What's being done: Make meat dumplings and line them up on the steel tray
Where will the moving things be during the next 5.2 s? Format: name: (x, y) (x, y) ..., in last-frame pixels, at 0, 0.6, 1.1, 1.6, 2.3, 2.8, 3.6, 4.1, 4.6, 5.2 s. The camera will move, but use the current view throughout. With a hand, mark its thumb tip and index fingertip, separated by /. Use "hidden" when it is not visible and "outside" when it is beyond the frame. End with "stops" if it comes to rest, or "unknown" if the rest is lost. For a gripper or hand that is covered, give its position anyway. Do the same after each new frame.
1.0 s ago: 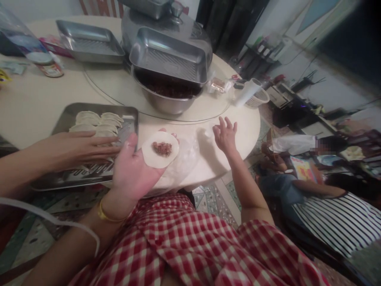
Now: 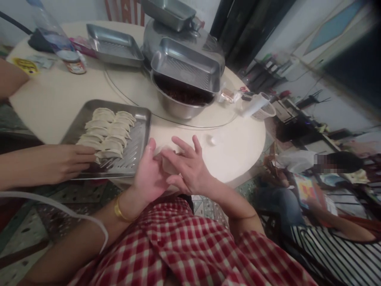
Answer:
meat dumpling in a round white wrapper: (168, 161) (182, 164) (180, 163) (175, 158) (169, 156) (167, 155) (169, 153) (170, 154) (170, 155) (173, 159)
left hand: (156, 141)/(180, 142) (166, 145)/(189, 145) (162, 143)/(186, 144) (154, 139)/(179, 139) (143, 139)/(171, 135) (140, 134)/(170, 135) (143, 131)/(172, 134) (144, 132)/(174, 135) (148, 134)/(174, 137) (157, 138)/(180, 141)
right hand: (166, 183)/(159, 153) (221, 134)/(223, 129) (225, 134)/(225, 129) (220, 152)/(210, 129) (162, 196)/(153, 178) (175, 197)/(165, 183) (183, 181)/(175, 174) (207, 167)/(192, 170) (181, 184)/(174, 176) (190, 179)/(189, 174)

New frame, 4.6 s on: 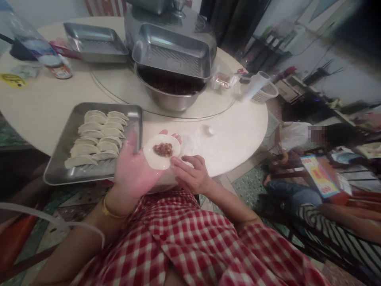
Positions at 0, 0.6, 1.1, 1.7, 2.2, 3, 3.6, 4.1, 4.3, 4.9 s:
meat dumpling in a round white wrapper: (163, 150) (166, 154) (171, 160) (172, 160) (174, 160) (170, 159) (170, 160) (166, 158) (168, 157) (163, 159)
left hand: (134, 131)/(165, 132) (144, 134)/(171, 134) (155, 138)/(179, 139) (159, 140)/(179, 139) (163, 142)/(182, 138) (180, 159)/(177, 158) (175, 153)/(175, 138) (170, 153)/(170, 142) (163, 153)/(164, 152) (161, 163)/(163, 161)
right hand: (177, 178)/(169, 171) (185, 172)/(182, 168) (180, 173)/(177, 180) (173, 176)/(169, 175) (173, 175)/(174, 179) (180, 166)/(180, 164) (178, 158)/(176, 145) (176, 157)/(167, 155) (176, 154)/(167, 152) (168, 157)/(163, 157)

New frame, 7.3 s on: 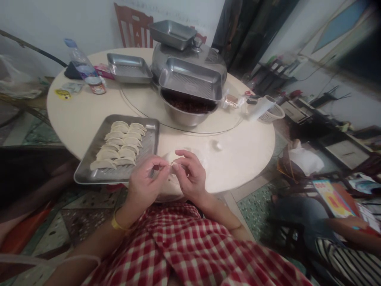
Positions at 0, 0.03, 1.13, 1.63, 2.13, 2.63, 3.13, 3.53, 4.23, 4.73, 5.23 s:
meat dumpling in a round white wrapper: (171, 168) (171, 168) (176, 162) (180, 161) (180, 162) (178, 163) (180, 163) (183, 162) (181, 164) (181, 162) (185, 163)
left hand: (167, 167)/(168, 167) (167, 166)/(168, 166) (172, 156)/(176, 154) (181, 161)/(177, 157) (183, 163)/(177, 161) (181, 161)/(176, 161) (179, 159)/(180, 156) (182, 164)/(182, 161) (186, 165)/(185, 163) (186, 161)/(183, 161) (187, 159)/(183, 159)
right hand: (176, 165)/(173, 166) (177, 165)/(173, 166) (190, 159)/(184, 148) (191, 161)/(187, 158) (191, 157)/(188, 159) (186, 166)/(183, 161) (201, 162)/(199, 158) (197, 164)/(194, 162) (193, 161)/(190, 164) (191, 166)/(188, 164) (200, 167)/(197, 153)

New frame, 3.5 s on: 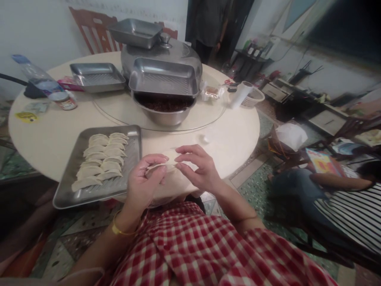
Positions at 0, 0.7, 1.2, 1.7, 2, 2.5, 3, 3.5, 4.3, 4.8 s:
left hand: (164, 167)/(163, 163) (169, 167)/(168, 165) (168, 163)/(165, 163) (166, 161)/(164, 162) (169, 162)/(165, 162) (168, 160)/(164, 161) (169, 162)/(166, 163) (173, 162)/(170, 162) (170, 165)/(168, 148) (168, 165)/(164, 145)
right hand: (177, 164)/(174, 163) (174, 162)/(172, 165) (171, 168)/(168, 166) (181, 167)/(175, 153) (171, 166)/(168, 160) (174, 166)/(173, 165) (176, 166)/(175, 167) (178, 163)/(170, 161) (177, 165)/(167, 157) (173, 164)/(162, 158)

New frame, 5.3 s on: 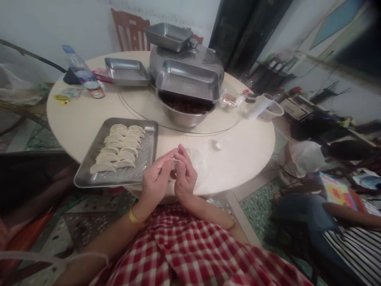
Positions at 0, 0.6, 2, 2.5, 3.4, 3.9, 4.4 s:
meat dumpling in a round white wrapper: (175, 162) (143, 168) (106, 175) (103, 174) (102, 176) (100, 179) (103, 178)
left hand: (173, 159)/(176, 151) (147, 167)/(153, 160) (100, 178)/(107, 175) (96, 176)/(92, 177) (90, 174)/(85, 178) (95, 173)/(90, 176) (109, 163)/(107, 166)
right hand: (180, 164)/(171, 153) (150, 167)/(143, 160) (111, 176)/(110, 176) (110, 179)/(113, 180) (119, 175)/(121, 178) (175, 160)/(174, 163) (214, 164)/(212, 161)

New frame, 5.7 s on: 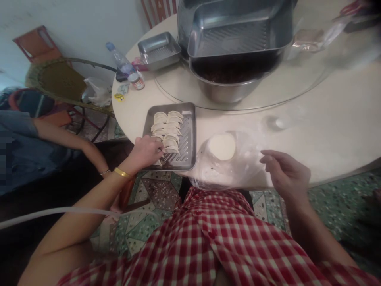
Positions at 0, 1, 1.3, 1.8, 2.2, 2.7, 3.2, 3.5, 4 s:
left hand: (162, 151)/(160, 151) (163, 148)/(159, 152) (166, 149)/(163, 148) (169, 150)/(166, 153) (171, 152)/(171, 151) (204, 149)/(201, 151) (224, 157)/(218, 156) (222, 158)/(218, 156) (222, 151)/(217, 155)
right hand: (264, 157)/(260, 153) (264, 157)/(259, 152) (264, 157)/(260, 152) (263, 157)/(259, 152) (264, 157)/(259, 152) (239, 151)/(234, 150) (231, 156)/(227, 152) (230, 153)/(227, 152) (228, 154)/(225, 153)

